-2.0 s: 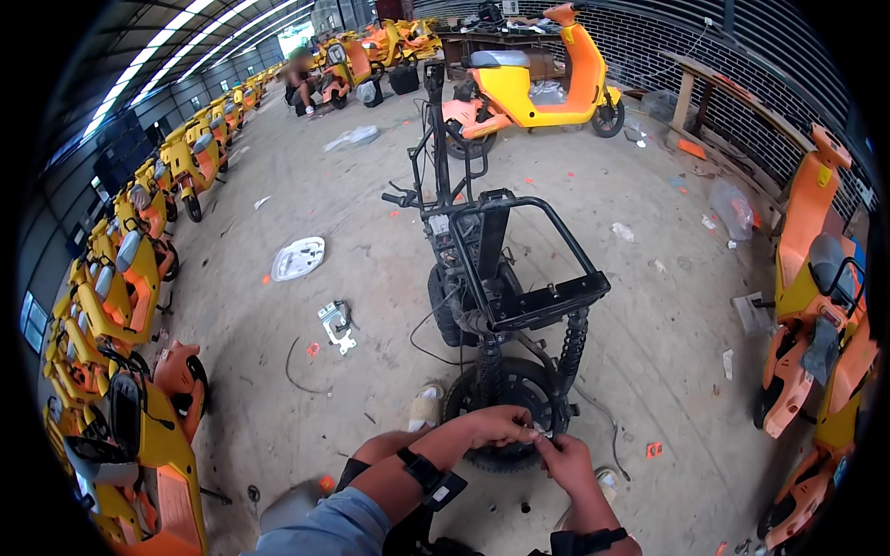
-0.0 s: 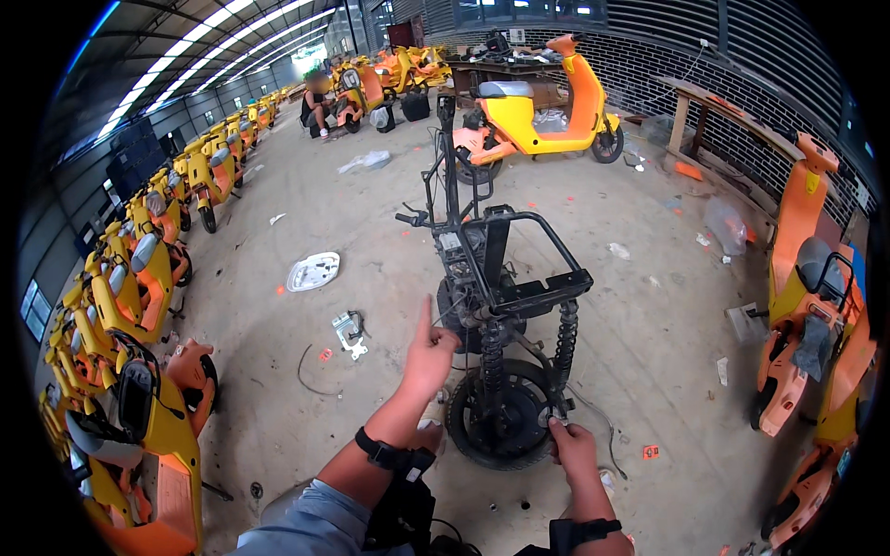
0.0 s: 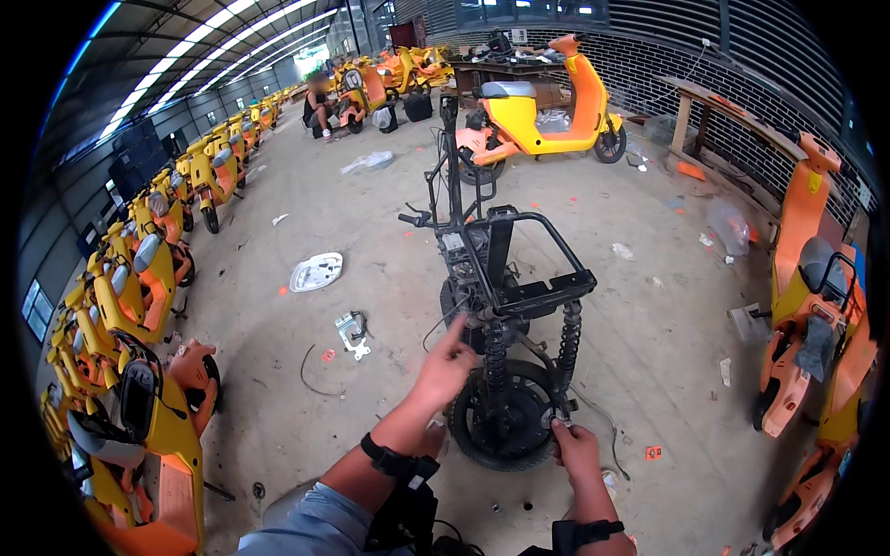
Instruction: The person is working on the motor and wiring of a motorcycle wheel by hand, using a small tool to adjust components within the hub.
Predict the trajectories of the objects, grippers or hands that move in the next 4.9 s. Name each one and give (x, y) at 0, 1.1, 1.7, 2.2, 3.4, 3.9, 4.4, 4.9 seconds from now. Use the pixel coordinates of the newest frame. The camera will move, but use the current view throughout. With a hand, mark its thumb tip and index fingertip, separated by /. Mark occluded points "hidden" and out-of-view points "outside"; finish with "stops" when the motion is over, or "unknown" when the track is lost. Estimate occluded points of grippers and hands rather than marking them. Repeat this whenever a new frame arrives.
small black-handled hand tool: (558, 423) (550, 420) (552, 430) (546, 442) (550, 425) (543, 443) (548, 443) (556, 426)
small metal part with short cable: (547, 418) (539, 415) (540, 416) (536, 426) (542, 411) (534, 433) (536, 435) (544, 418)
left hand: (476, 365)/(475, 324) (543, 414)/(544, 416) (542, 415)/(540, 406) (538, 426)/(537, 416) (540, 407)/(535, 400) (535, 425)/(531, 419) (540, 430)/(536, 425) (544, 420)/(538, 420)
right hand: (551, 423)/(553, 442) (546, 425)/(550, 440) (543, 433)/(547, 442) (536, 447)/(540, 446) (539, 429)/(545, 429) (534, 448)/(540, 449) (541, 447)/(546, 454) (548, 430)/(554, 437)

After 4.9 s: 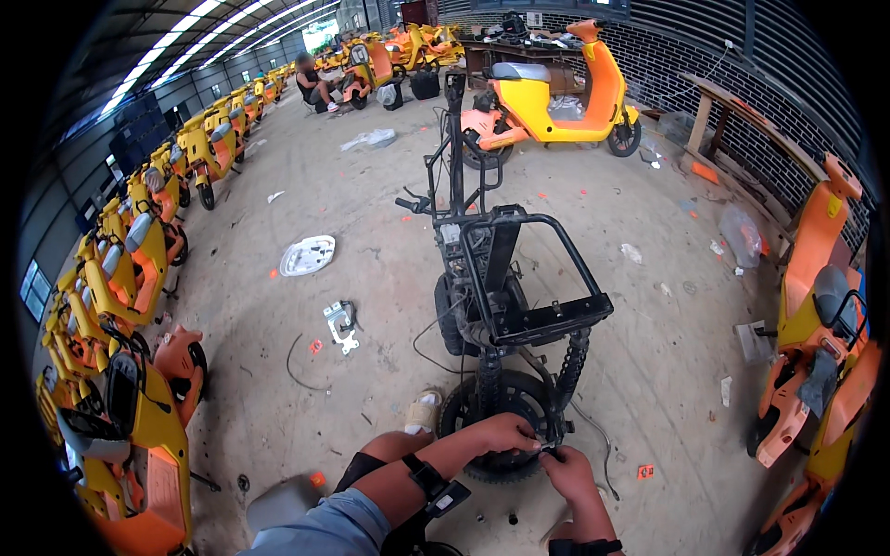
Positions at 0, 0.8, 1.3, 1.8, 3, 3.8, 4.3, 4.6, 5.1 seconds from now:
small black-handled hand tool: (552, 452) (532, 470) (531, 476) (536, 460) (529, 470) (528, 462) (536, 438) (535, 448) (519, 472)
small metal part with short cable: (540, 443) (519, 458) (520, 463) (524, 450) (518, 460) hidden hidden (523, 439) (505, 455)
left hand: (540, 447)/(533, 444) (521, 457)/(517, 451) (521, 458)/(518, 457) (525, 441)/(523, 440) (520, 449)/(518, 446) (520, 444)/(521, 440) (527, 423)/(528, 419) (522, 429)/(523, 426) (503, 450)/(506, 447)
right hand: (542, 457)/(548, 462) (523, 475)/(533, 475) (522, 482)/(534, 481) (525, 467)/(539, 467) (519, 474)/(530, 478) (520, 466)/(531, 471) (528, 443)/(536, 449) (522, 450)/(530, 455) (513, 475)/(518, 483)

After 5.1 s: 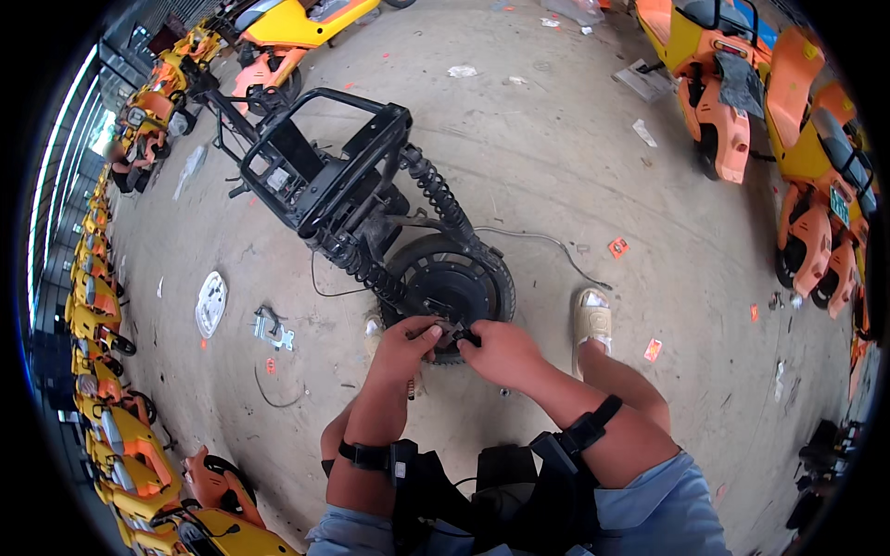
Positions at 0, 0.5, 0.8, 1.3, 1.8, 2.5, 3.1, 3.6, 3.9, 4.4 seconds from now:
small black-handled hand tool: (469, 336) (475, 335) (483, 317) (470, 275) (477, 288) (493, 324) (490, 339) (480, 278) (483, 282) (494, 329)
small metal part with short cable: (445, 329) (450, 329) (455, 314) (447, 263) (451, 279) (469, 315) (477, 338) (455, 271) (457, 273) (468, 322)
left hand: (437, 327)/(441, 321) (447, 329)/(444, 330) (461, 314)/(462, 314) (446, 261)/(452, 260) (457, 288)/(453, 273) (468, 318)/(457, 298) (479, 357)/(475, 330) (461, 282)/(452, 263) (465, 285)/(460, 266) (471, 339)/(463, 307)
right hand: (463, 345)/(479, 347) (463, 343)/(481, 346) (475, 322)/(490, 329) (460, 286)/(469, 291) (466, 302)/(486, 297) (486, 338)/(502, 325) (495, 353)/(507, 338) (473, 295)/(489, 284) (476, 298)/(489, 287) (487, 345)/(503, 333)

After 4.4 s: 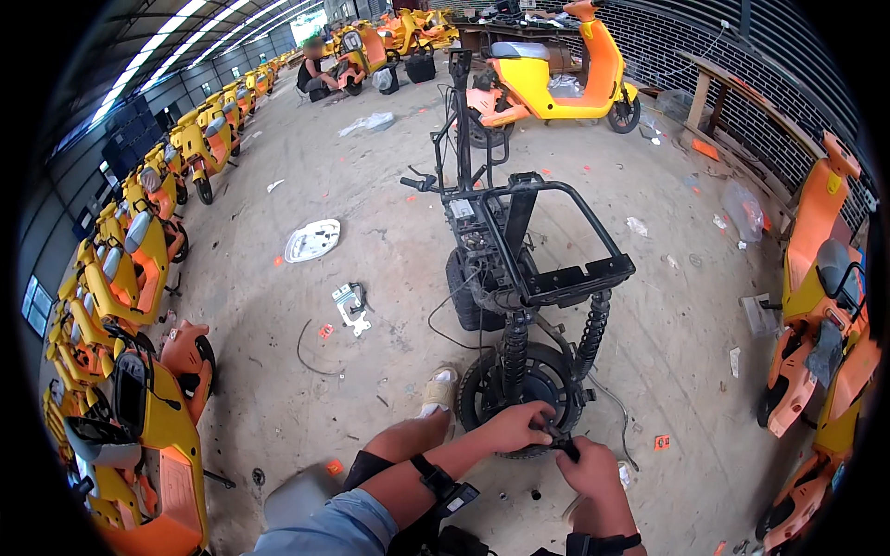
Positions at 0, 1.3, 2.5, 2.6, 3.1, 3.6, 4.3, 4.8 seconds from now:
small black-handled hand tool: (569, 448) (585, 402) (564, 461) (560, 467) (577, 445) (585, 409) (577, 435) (568, 440)
small metal part with short cable: (551, 431) (565, 383) (549, 446) (545, 457) (560, 428) (568, 390) (558, 416) (558, 419)
left hand: (546, 444)/(553, 418) (565, 397)/(566, 371) (543, 456)/(550, 435) (535, 471)/(548, 446) (556, 437)/(561, 405) (571, 402)/(571, 382) (554, 425)/(558, 400) (554, 420)/(551, 410)
right hand: (558, 455)/(570, 454) (573, 411)/(585, 411) (555, 469)/(566, 465) (552, 479)/(565, 474) (564, 452)/(577, 451) (574, 418)/(584, 417) (565, 440)/(577, 441) (560, 443)/(570, 444)

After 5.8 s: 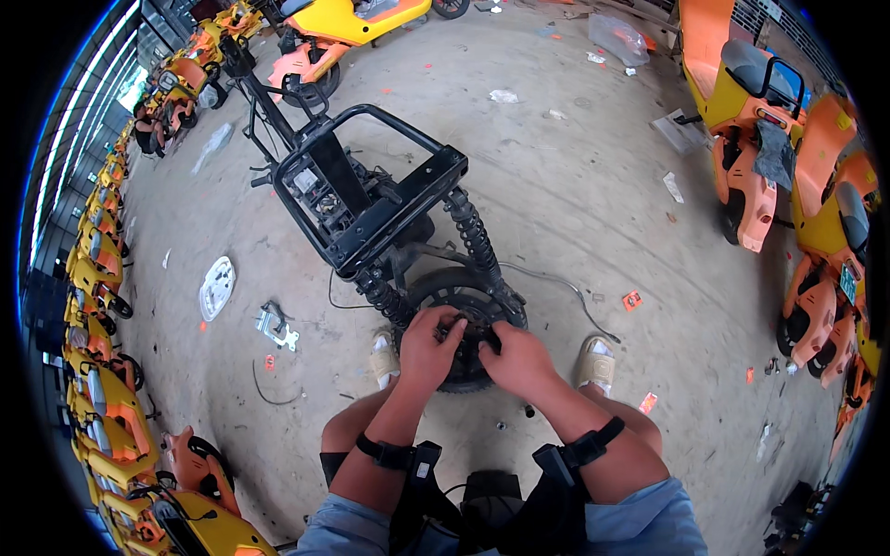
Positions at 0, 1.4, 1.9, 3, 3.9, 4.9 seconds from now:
small black-handled hand tool: (489, 338) (499, 377) (493, 356) (494, 355) (490, 369) (492, 325)
small metal part with short cable: (462, 328) (469, 362) (466, 341) (473, 346) (464, 348) (470, 305)
left hand: (462, 325)/(455, 315) (468, 357)/(463, 346) (463, 337)/(459, 328) (472, 341)/(468, 322) (466, 345)/(464, 330) (476, 307)/(471, 297)
right hand: (484, 348)/(497, 340) (491, 386)/(505, 383) (486, 363)/(501, 363) (483, 359)/(493, 363) (482, 377)/(492, 372) (481, 340)/(491, 330)

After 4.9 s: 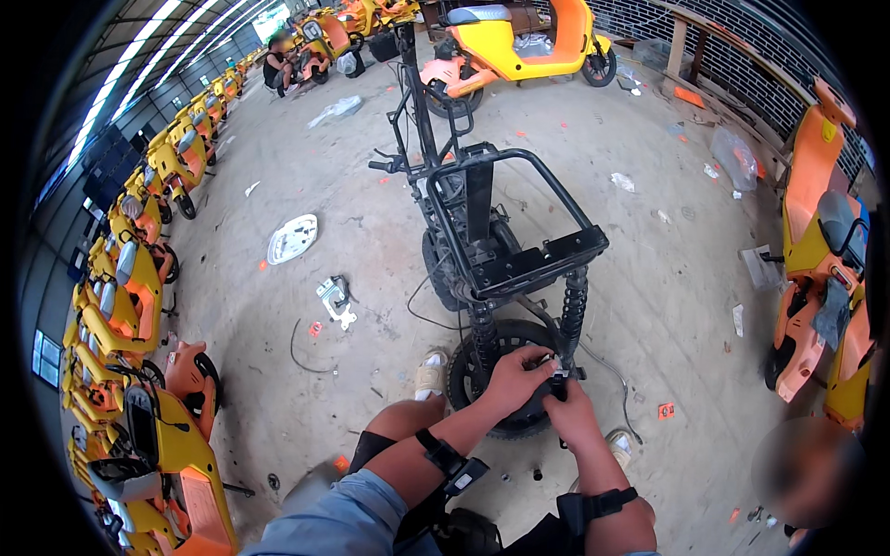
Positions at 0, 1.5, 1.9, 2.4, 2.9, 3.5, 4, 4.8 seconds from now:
small black-handled hand tool: (558, 386) (563, 410) (563, 387) (558, 399) (551, 424) (553, 430) (554, 422) (562, 392)
small metal part with short cable: (548, 361) (547, 395) (550, 373) (545, 384) (534, 409) (535, 412) (535, 402) (544, 373)
left hand: (554, 366)/(551, 356) (555, 389)/(549, 395) (554, 367)/(550, 370) (546, 371)/(544, 380) (539, 398)/(535, 405) (542, 406)/(540, 406) (543, 402)/(543, 397) (548, 375)/(548, 364)
right hand: (544, 395)/(554, 390) (554, 416)/(561, 411) (556, 394)/(561, 388) (549, 404)/(557, 396) (542, 429)/(551, 423) (545, 434)/(551, 429) (546, 425)/(553, 419) (554, 395)/(560, 390)

